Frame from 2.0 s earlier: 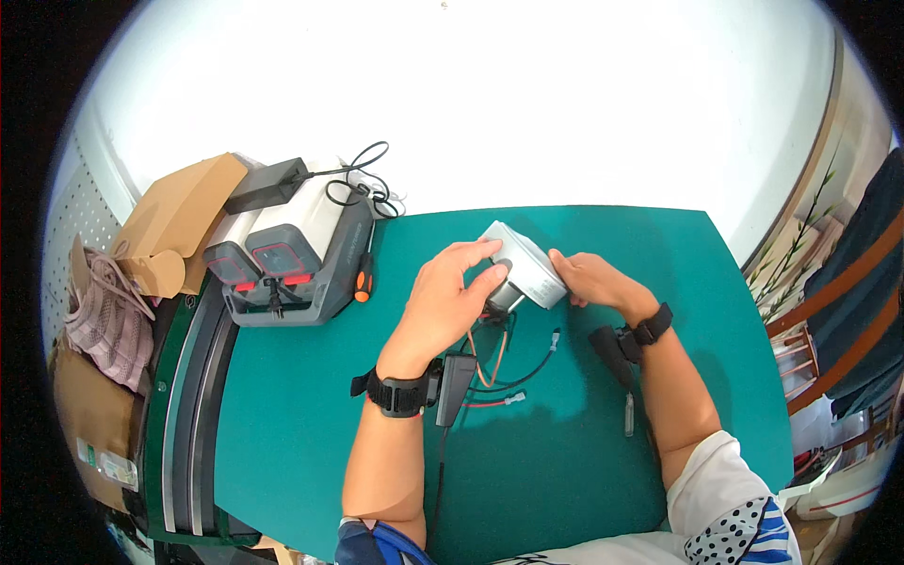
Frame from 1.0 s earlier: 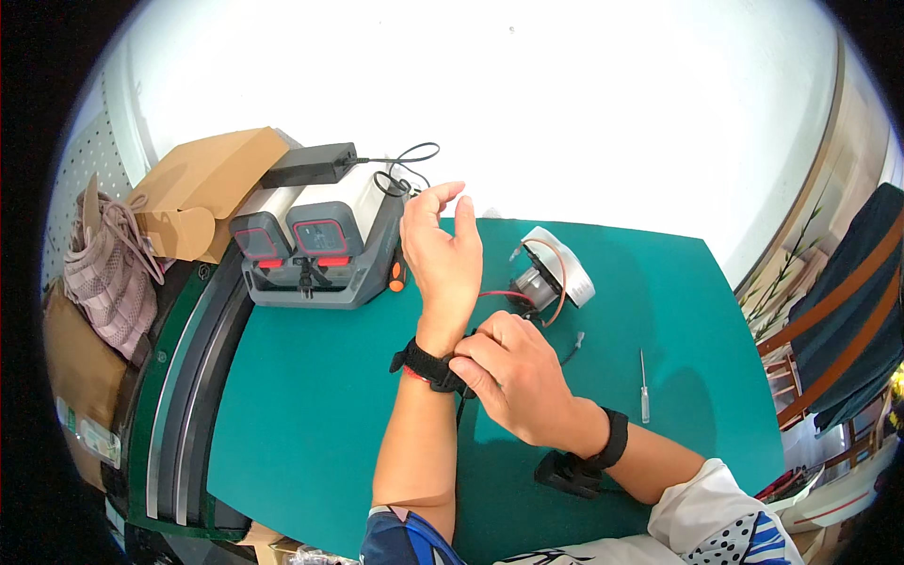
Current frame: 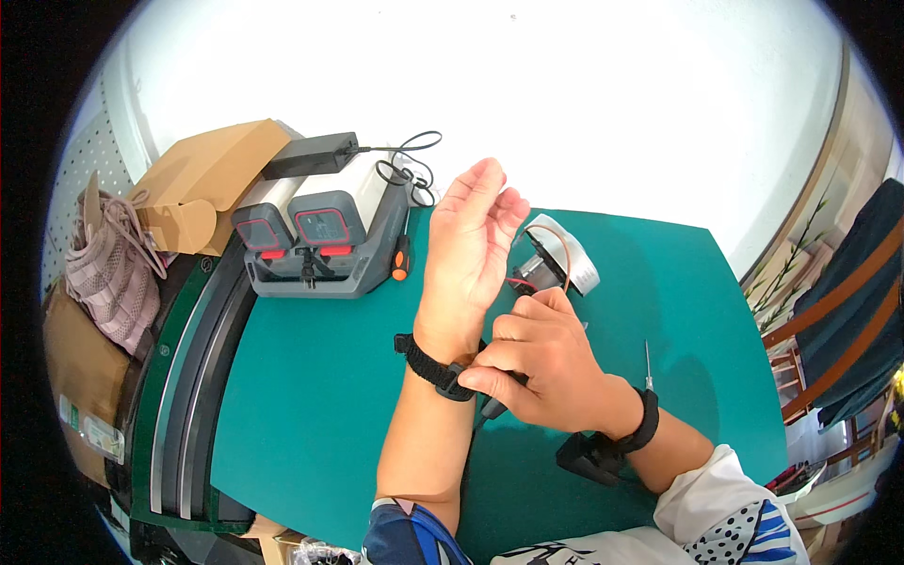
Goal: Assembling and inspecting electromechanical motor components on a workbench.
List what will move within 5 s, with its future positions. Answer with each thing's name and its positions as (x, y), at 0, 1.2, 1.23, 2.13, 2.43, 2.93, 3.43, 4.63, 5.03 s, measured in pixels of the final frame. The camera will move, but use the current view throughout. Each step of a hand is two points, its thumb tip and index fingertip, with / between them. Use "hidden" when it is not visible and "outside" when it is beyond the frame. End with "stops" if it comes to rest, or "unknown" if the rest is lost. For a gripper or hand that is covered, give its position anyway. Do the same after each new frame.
vacuum motor with silver fan housing and wires: (552, 264) (552, 264) (552, 264) (560, 264) (566, 262) (564, 264) (566, 262) (582, 266) (576, 264)
left hand: (488, 167)/(494, 166) (529, 242)/(535, 228) (530, 237)/(537, 222) (525, 260)/(553, 226) (526, 272)/(521, 262) (523, 256)/(517, 239) (499, 237)/(490, 220) (525, 270)/(525, 245) (556, 297)/(544, 252)
right hand: (466, 384)/(488, 374) (435, 377)/(438, 367) (438, 377)/(441, 370) (573, 289)/(583, 242) (584, 279)/(580, 241) (587, 261)/(586, 233) (585, 245)/(588, 225) (606, 242)/(606, 252) (605, 242)/(607, 257)

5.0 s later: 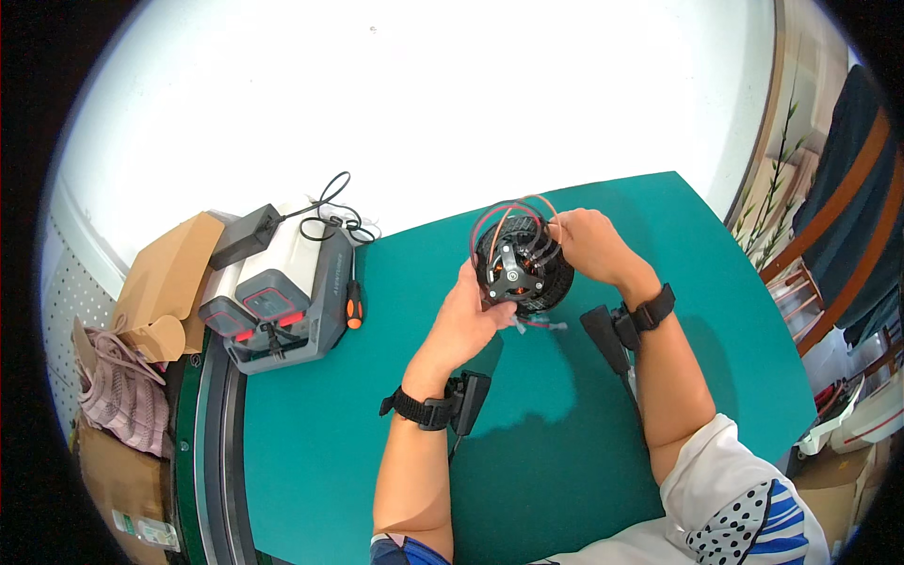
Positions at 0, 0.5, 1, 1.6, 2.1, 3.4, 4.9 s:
vacuum motor with silver fan housing and wires: (521, 264) (499, 286) (525, 283) (509, 306) (502, 314) (502, 322) (500, 323)
small clear-handled screwdriver: (631, 379) (631, 379) hidden hidden (623, 365) (524, 305) hidden
left hand: (510, 304)/(488, 258) (501, 323)/(454, 264) (491, 324)/(436, 274) (510, 346)/(494, 252) (517, 332)/(479, 267) (474, 302)/(465, 264) (491, 307)/(469, 287)
right hand: (550, 228)/(559, 241) (523, 247)/(545, 254) (529, 252)/(555, 247) (523, 286)/(542, 284) (635, 375)/(652, 362) (522, 308)/(545, 312) (518, 298)/(536, 298)

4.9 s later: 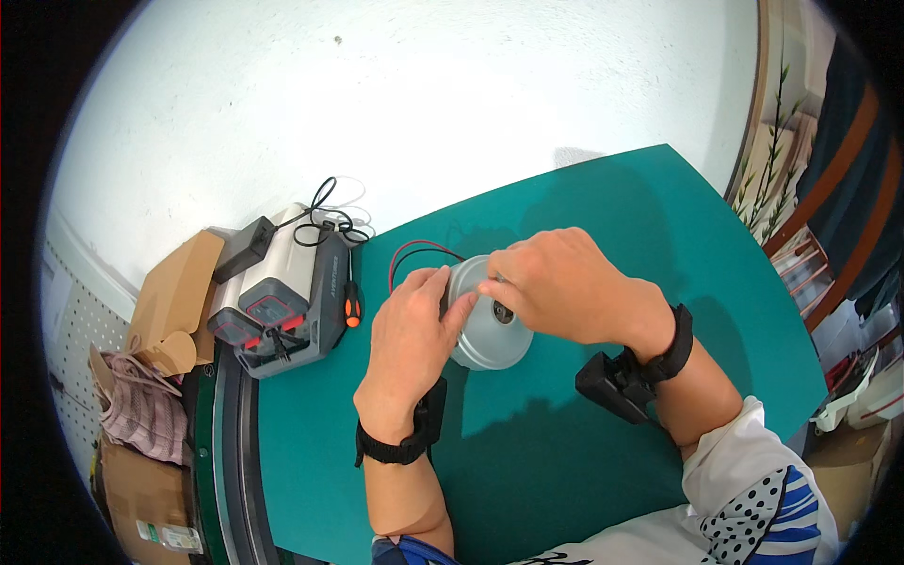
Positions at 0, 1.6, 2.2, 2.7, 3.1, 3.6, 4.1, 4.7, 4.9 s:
vacuum motor with silver fan housing and wires: (480, 314) (472, 315) (471, 348) (501, 367) (506, 366) (521, 353) (538, 343) (538, 317) (531, 325)
left hand: (470, 298)/(449, 280) (421, 298)/(404, 271) (405, 305)/(375, 264) (483, 334)/(460, 314) (473, 323)/(463, 301) (489, 300)/(493, 323) (517, 292)/(519, 311) (498, 281)/(516, 292) (486, 293)/(504, 292)
right hand: (492, 288)/(513, 286) (465, 316)/(465, 239) (490, 390)/(451, 333) (548, 371)/(512, 360) (565, 377)/(538, 370) (596, 354)/(558, 336) (596, 334)/(571, 315) (550, 266)/(529, 258) (544, 271)/(525, 266)

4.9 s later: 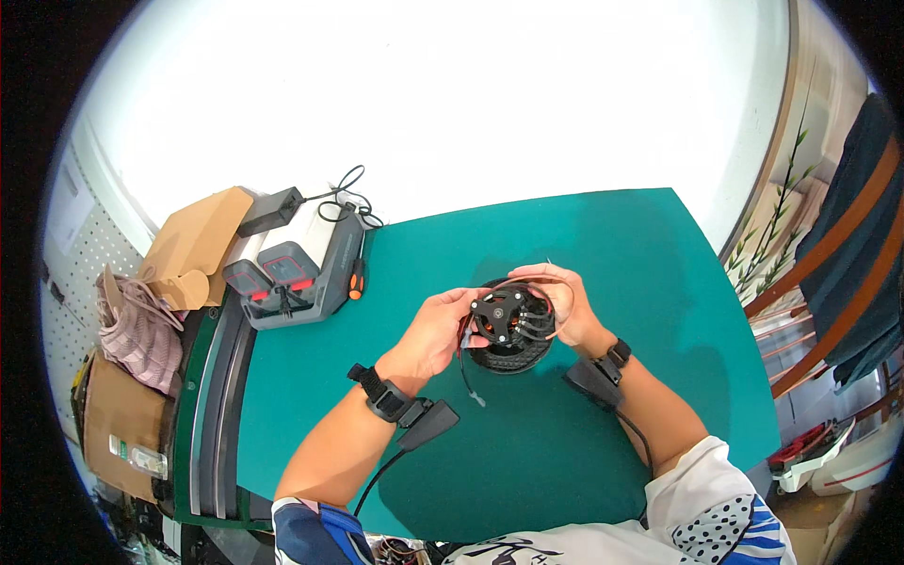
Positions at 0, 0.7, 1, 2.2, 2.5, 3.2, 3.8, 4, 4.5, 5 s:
left hand: (477, 290)/(493, 293) (491, 358)/(495, 337) (474, 346)/(464, 340) (494, 359)/(505, 345) (497, 359)/(504, 352) (502, 359)/(508, 354) (508, 383)/(525, 358) (524, 373)/(534, 348) (505, 350)/(524, 342) (503, 350)/(496, 267)

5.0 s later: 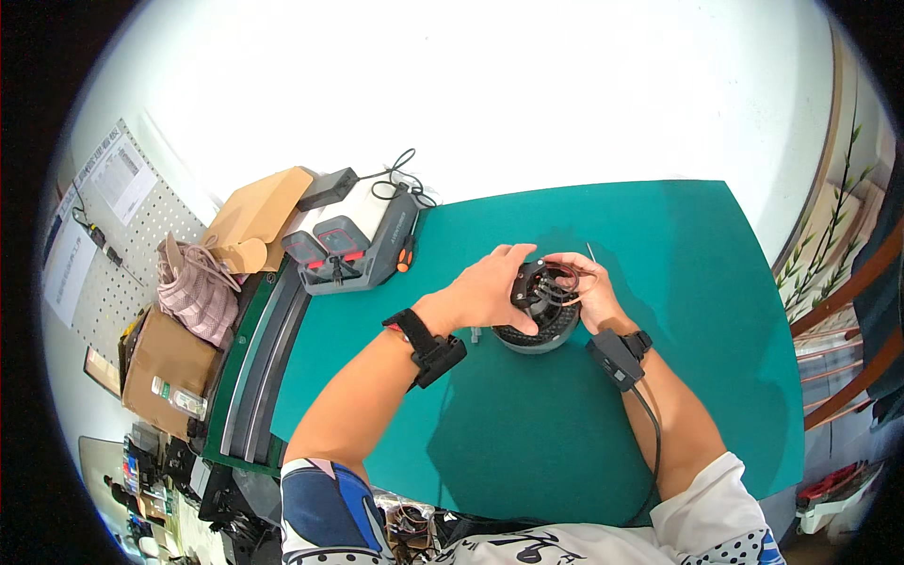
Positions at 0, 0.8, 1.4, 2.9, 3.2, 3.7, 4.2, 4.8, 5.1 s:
vacuum motor with silver fan housing and wires: (537, 305) (529, 306) (535, 303) (540, 306) (540, 310) (283, 434) outside outside outside
left hand: (528, 329)/(528, 248) (527, 315)/(520, 269) (494, 339)/(493, 305) (527, 305)/(534, 249) (536, 326)/(536, 274) (305, 458)/(260, 419) outside outside outside
right hand: (559, 280)/(547, 260) (552, 276)/(540, 256) (550, 278)/(539, 260) (554, 283)/(537, 258) (558, 273)/(550, 245) (577, 270)/(564, 250) (603, 246)/(595, 232) (622, 229)/(618, 218) (615, 232)/(609, 222)

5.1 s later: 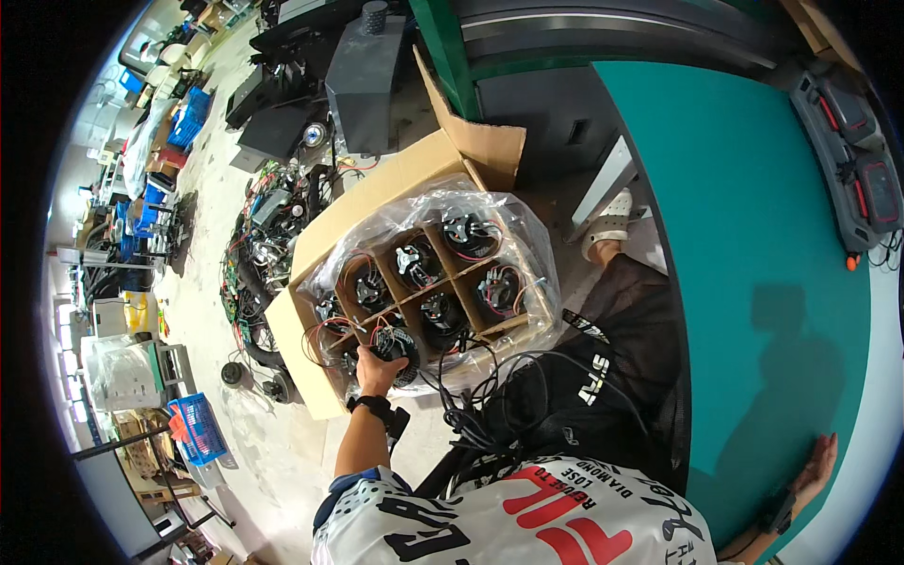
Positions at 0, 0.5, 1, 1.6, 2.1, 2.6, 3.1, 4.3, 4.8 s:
vacuum motor with silver fan housing and wires: (394, 352) (391, 351) (382, 311) (862, 328) (837, 398) (822, 390) (824, 393) (842, 406) (853, 415)
left hand: (405, 362)/(371, 348) (400, 363)/(366, 352) (393, 323)/(352, 300) (778, 286)/(769, 119) (830, 411)/(860, 405) (826, 409)/(852, 411) (834, 403)/(863, 405) (833, 398)/(864, 386) (834, 393)/(867, 379)
right hand: (829, 453)/(833, 436) (828, 457)/(834, 438) (824, 451)/(829, 434) (812, 434)/(821, 419) (812, 427)/(817, 416) (819, 425)/(821, 417) (840, 420)/(835, 415) unknown

